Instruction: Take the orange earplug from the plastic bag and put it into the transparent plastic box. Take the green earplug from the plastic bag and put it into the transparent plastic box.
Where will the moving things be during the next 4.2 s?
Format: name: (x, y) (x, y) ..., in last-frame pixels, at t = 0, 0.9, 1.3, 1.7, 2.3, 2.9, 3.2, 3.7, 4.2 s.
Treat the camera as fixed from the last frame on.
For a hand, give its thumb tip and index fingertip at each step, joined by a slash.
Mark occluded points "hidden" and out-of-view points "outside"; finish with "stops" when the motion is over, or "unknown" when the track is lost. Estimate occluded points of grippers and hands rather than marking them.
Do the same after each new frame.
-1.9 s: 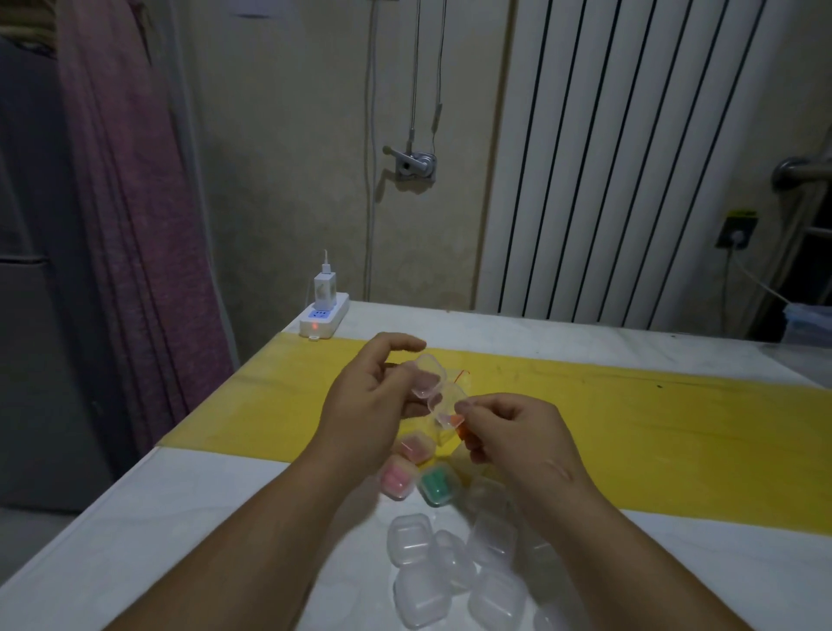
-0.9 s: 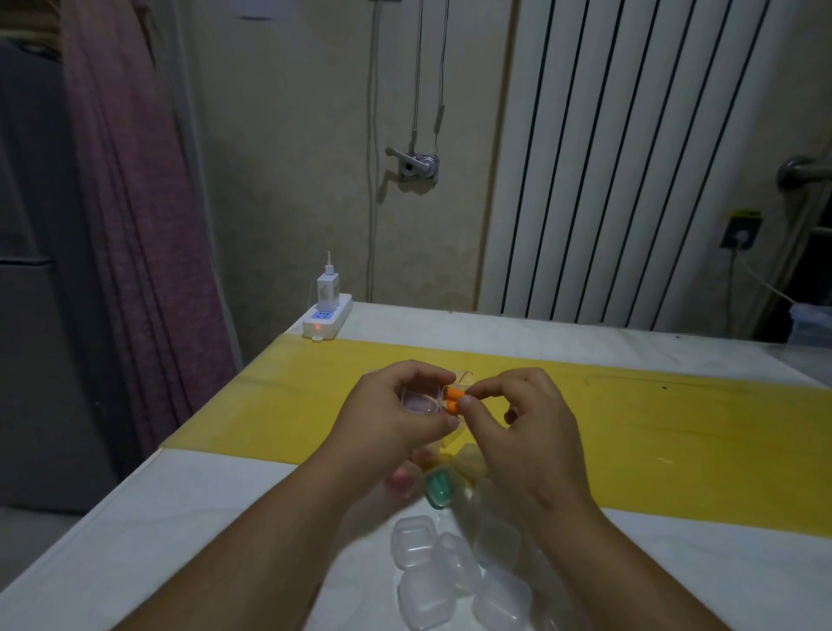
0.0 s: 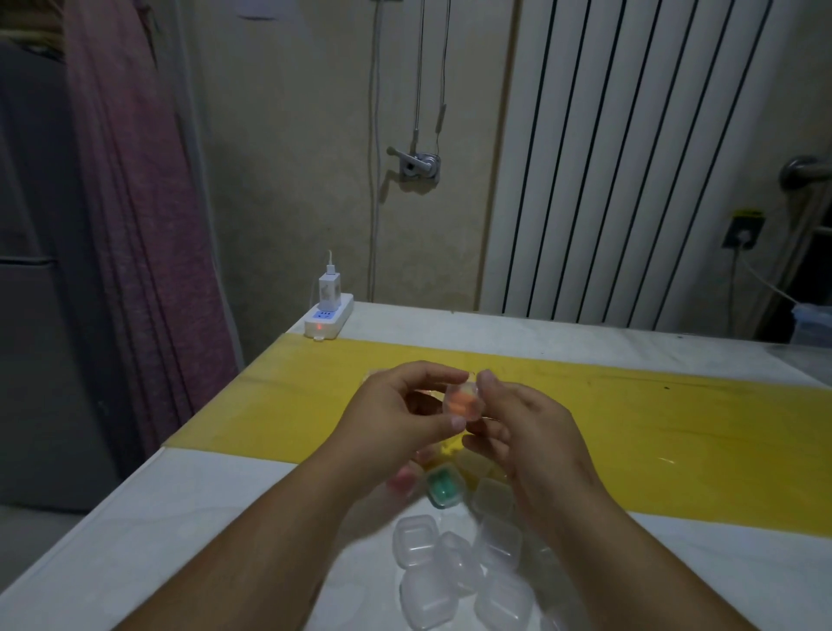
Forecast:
orange earplug pair: (463, 405) (376, 486) stops
small transparent plastic box: (463, 401) (376, 483) stops
plastic bag of earplugs: (458, 391) (458, 391) (418, 396) (404, 392) (393, 389) (385, 389) (394, 384) (421, 392) (454, 380)
green earplug pair: hidden hidden hidden hidden hidden hidden hidden (476, 394) (465, 409)
left hand: (461, 425)/(469, 377) (382, 466)/(385, 447) (369, 398)/(382, 373) (367, 400)/(385, 381) (374, 396)/(380, 388) (368, 400)/(379, 393) (373, 397)/(377, 394) (384, 391)/(389, 366) (447, 408)/(458, 398)
right hand: (475, 377)/(459, 393) (476, 405)/(464, 398) (487, 411)/(466, 405) (449, 407)/(432, 403) (414, 396)/(407, 410) (402, 409)/(398, 418) (419, 391)/(406, 390) (479, 391)/(479, 399) (466, 426)/(469, 412)

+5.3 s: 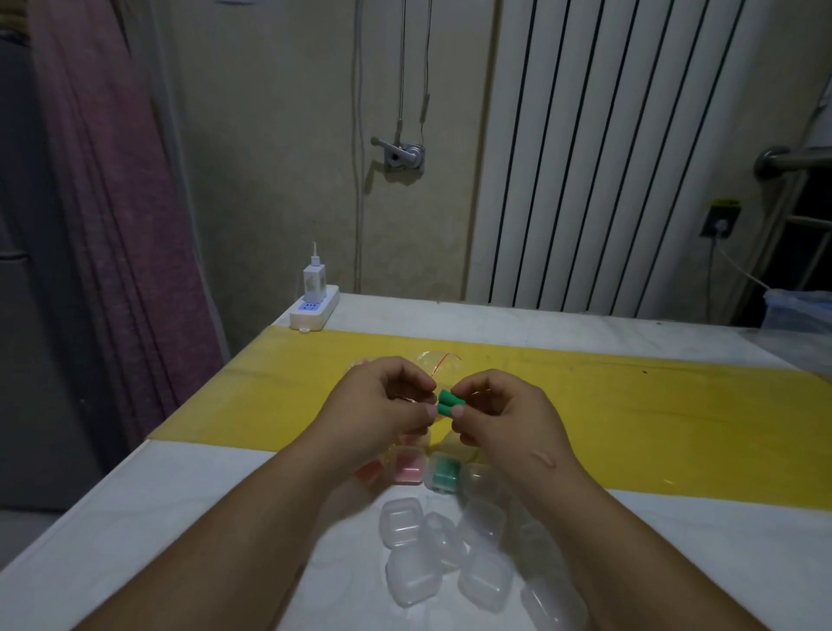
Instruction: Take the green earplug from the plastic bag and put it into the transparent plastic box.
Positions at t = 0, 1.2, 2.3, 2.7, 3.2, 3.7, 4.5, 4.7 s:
green earplug pair: (450, 402) (444, 425) (443, 415) (453, 422) (471, 374) (438, 387) (452, 397) (448, 389)
small transparent plastic box: (402, 522) (424, 390) (429, 384) (428, 379) (423, 387) (420, 386) (448, 384) (448, 388)
left hand: (432, 413)/(431, 394) (409, 417)/(437, 361) (436, 395)/(428, 378) (405, 358)/(421, 335) (434, 408)/(439, 366) (440, 415)/(441, 371) (430, 394)/(453, 369) (436, 397)/(446, 365)
right hand: (451, 406)/(450, 396) (451, 392)/(437, 415) (441, 390)/(429, 403) (451, 402)/(447, 419) (480, 373)/(474, 364) (447, 381)/(442, 377) (459, 376)/(456, 375) (477, 359)/(447, 374)

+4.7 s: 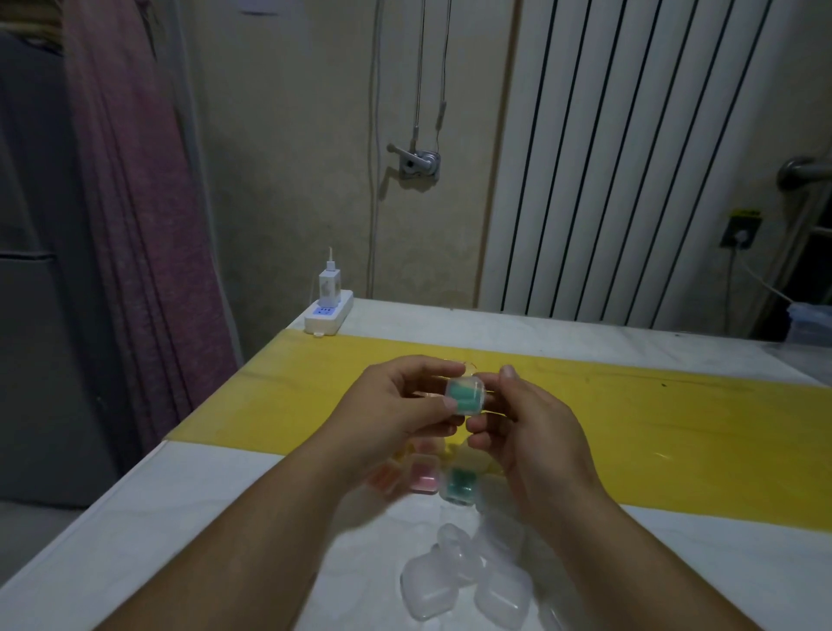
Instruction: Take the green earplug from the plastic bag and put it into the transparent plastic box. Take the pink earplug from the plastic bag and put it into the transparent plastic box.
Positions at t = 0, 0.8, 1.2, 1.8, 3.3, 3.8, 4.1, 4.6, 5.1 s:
plastic bag of earplugs: (454, 373) (454, 373) (421, 388) (400, 384) (380, 382) (405, 384) (455, 380) stops
green earplug pair: (464, 398) (413, 501) stops
small transparent plastic box: (464, 397) (414, 501) stops
pink earplug pair: hidden hidden hidden hidden hidden (455, 386) (467, 404) (465, 410) (465, 416)
left hand: (452, 406)/(463, 374) (431, 480)/(446, 471) (387, 385)/(405, 370) (376, 383)/(380, 380) (376, 390)/(383, 394) (382, 385)/(385, 385) (441, 388)/(456, 368) (462, 408)/(456, 399) (460, 406)/(454, 403)
right hand: (494, 368)/(464, 383) (479, 395)/(469, 397) (482, 407)/(468, 396) (439, 393)/(417, 395) (392, 402)/(396, 412) (459, 385)/(459, 383) (463, 408)/(471, 409) (469, 422)/(470, 399) (467, 416)/(464, 401)

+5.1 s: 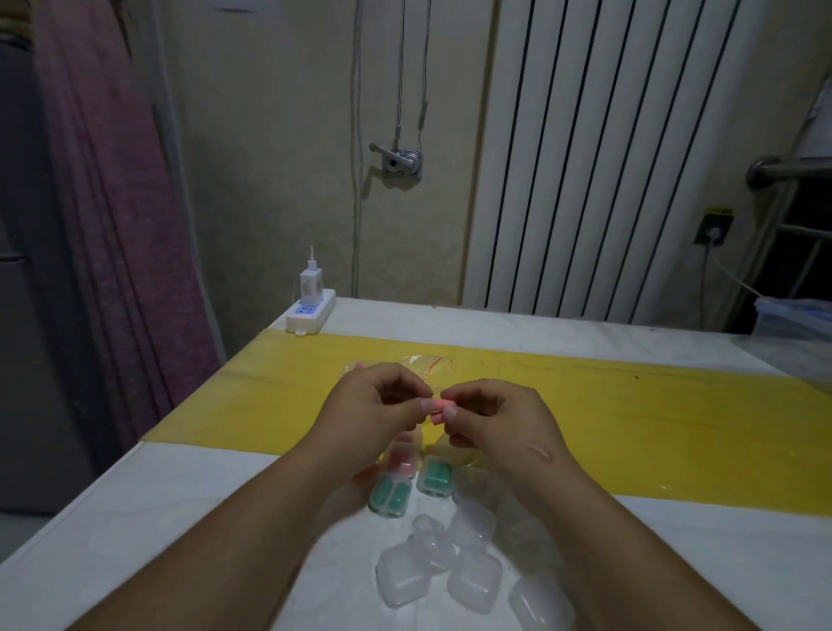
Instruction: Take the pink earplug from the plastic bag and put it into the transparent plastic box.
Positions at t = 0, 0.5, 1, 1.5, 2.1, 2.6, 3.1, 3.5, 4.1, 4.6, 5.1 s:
pink earplug pair: (441, 410) (478, 398) (462, 414) (445, 424) (452, 419) (441, 424) (445, 429) (439, 432) (435, 427) (441, 426) (442, 424)
small transparent plastic box: (473, 484) (473, 486) (438, 406) (428, 395) (423, 394) (427, 395) (431, 396) (419, 390) (426, 392) (433, 398) (433, 396)
left hand: (435, 400)/(430, 398) (479, 470)/(482, 441) (424, 424)/(436, 398) (416, 413)/(432, 370) (423, 404)/(428, 377) (432, 402)/(420, 388) (433, 406)/(430, 382) (431, 404)/(422, 382) (435, 403)/(423, 383) (445, 397)/(432, 394) (437, 394)/(436, 380)
right hand: (442, 410)/(439, 396) (474, 389)/(476, 389) (475, 410)/(458, 406) (456, 402)/(441, 417) (462, 406)/(441, 405) (437, 394)/(430, 411) (440, 404)/(435, 419) (446, 399)/(429, 416) (431, 396)/(423, 411) (440, 404)/(439, 427) (437, 384)/(433, 414)

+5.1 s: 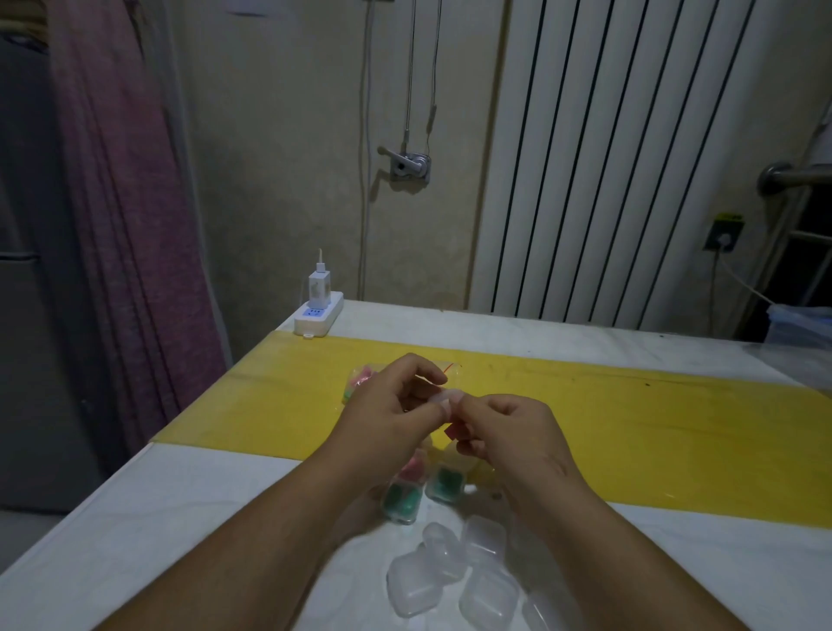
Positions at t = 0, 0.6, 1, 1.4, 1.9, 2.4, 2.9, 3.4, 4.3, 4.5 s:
plastic bag of earplugs: (422, 377) (422, 377) (422, 377) (422, 377) (422, 377) (422, 377) (422, 377) (422, 377) (405, 381) (389, 378)
pink earplug pair: (454, 431) (458, 405) (461, 388) (447, 399) (444, 404) (453, 405) (448, 408) (447, 445) (435, 508) (435, 508)
small transparent plastic box: (445, 402) (432, 402) (428, 404) (427, 406) (425, 401) (434, 396) (447, 404) (446, 445) (431, 508) (431, 508)
left hand: (449, 400)/(448, 386) (433, 418)/(446, 391) (439, 428)/(440, 388) (447, 434)/(448, 395) (440, 427)/(437, 392) (407, 383)/(439, 372) (445, 396)/(445, 376) (392, 356)/(411, 354) (379, 387)/(379, 370) (376, 386)/(379, 379)
right hand: (449, 390)/(445, 420) (459, 398)/(454, 415) (466, 389)/(465, 388) (453, 389)/(453, 390) (450, 391)/(446, 389) (459, 393)/(464, 388) (492, 366)/(450, 395) (443, 439)/(442, 435) (459, 410)/(433, 390) (436, 397)/(414, 395)

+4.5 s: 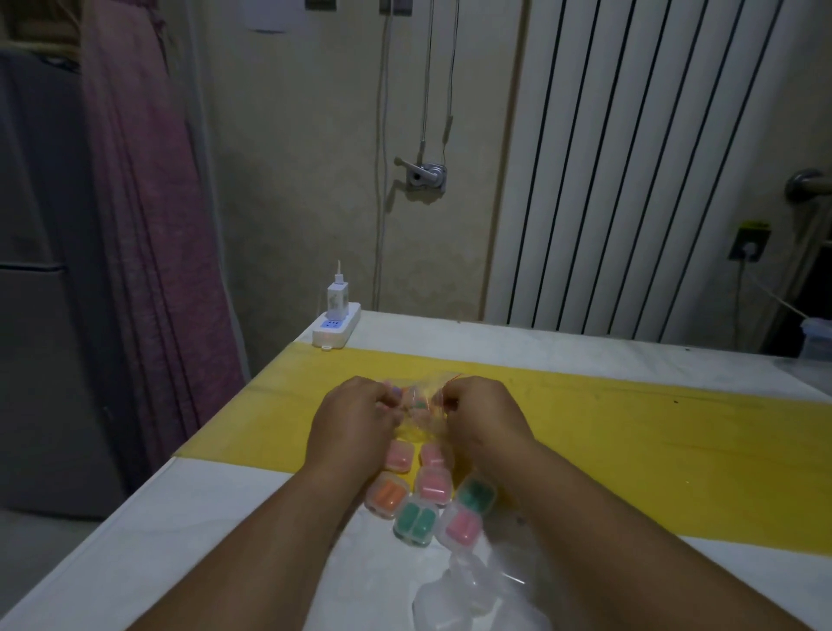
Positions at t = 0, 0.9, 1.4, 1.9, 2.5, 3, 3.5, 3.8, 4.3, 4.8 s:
plastic bag of earplugs: (417, 401) (410, 405) (426, 410) (441, 422) stops
pale pink earplug pair: hidden hidden (473, 396) (493, 422) (481, 431) (501, 422) (521, 419) (510, 425) hidden hidden
small transparent plastic box: (490, 476) (490, 476) (490, 476) (490, 476) (490, 476) (490, 476) (496, 485) (476, 428) (474, 422) (470, 420)
left hand: (397, 402)/(400, 395) (401, 411)/(401, 413) (401, 410)/(399, 413) (474, 416)/(478, 405) (478, 421)/(477, 415) (483, 428)/(487, 426) (511, 484)/(516, 449) (468, 426)/(485, 388) (458, 436)/(478, 388) (461, 424)/(471, 401)
right hand: (458, 414)/(435, 411) (438, 424)/(434, 433) (469, 394)/(463, 384) (498, 412)/(496, 405) (482, 438)/(488, 411) (497, 413)/(510, 415) (523, 410)/(517, 402) (516, 414)/(509, 416) (479, 432)/(477, 431) (495, 430)/(486, 411)

